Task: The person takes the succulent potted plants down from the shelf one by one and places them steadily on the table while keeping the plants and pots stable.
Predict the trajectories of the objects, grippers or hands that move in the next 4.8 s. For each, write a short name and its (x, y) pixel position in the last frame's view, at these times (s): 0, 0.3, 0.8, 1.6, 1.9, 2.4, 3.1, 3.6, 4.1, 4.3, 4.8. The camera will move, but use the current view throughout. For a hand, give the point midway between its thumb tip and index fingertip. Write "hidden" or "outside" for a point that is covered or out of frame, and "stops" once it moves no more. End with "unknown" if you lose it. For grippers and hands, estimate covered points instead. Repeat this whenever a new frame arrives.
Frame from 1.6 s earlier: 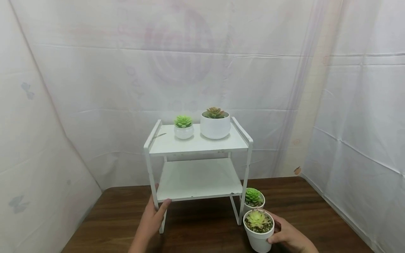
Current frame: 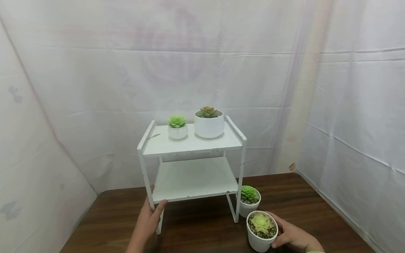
right hand: (261, 229) (262, 230) (264, 229) (271, 213) (273, 206) (274, 197) (270, 190) (267, 184) (266, 177) (267, 175) (265, 168)

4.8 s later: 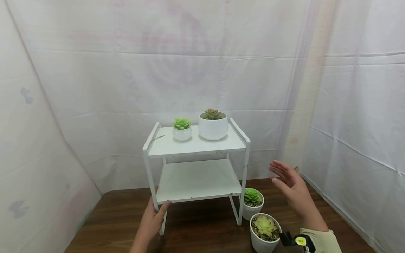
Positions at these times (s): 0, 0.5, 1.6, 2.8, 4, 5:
right hand: (269, 170) (267, 163) (255, 144) (233, 139) (231, 140) (229, 142)

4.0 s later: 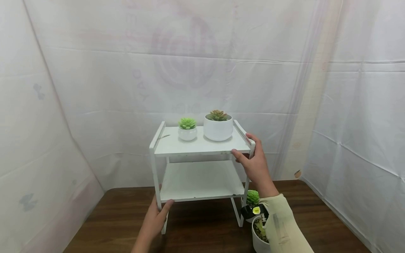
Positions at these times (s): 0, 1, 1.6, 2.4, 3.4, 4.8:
left hand: (160, 192) (160, 192) (160, 192) (161, 193) (152, 189) (142, 160)

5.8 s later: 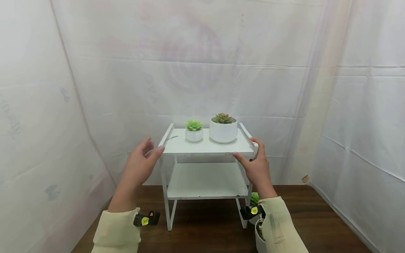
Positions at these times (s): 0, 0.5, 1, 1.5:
left hand: (151, 140) (156, 135) (166, 130) (175, 130)

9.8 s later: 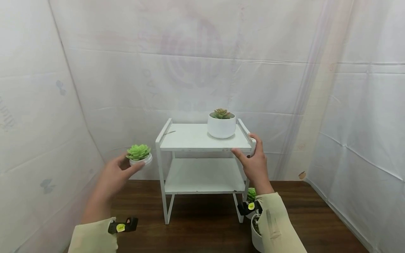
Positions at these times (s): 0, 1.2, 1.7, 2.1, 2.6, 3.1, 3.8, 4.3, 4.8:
small bright green succulent in round white pot: (140, 155) (143, 172) (145, 177) (146, 180) (147, 185) (147, 192) (149, 200) (150, 205) (153, 209)
left hand: (134, 156) (137, 170) (138, 176) (139, 179) (140, 185) (139, 192) (141, 201) (143, 206) (146, 211)

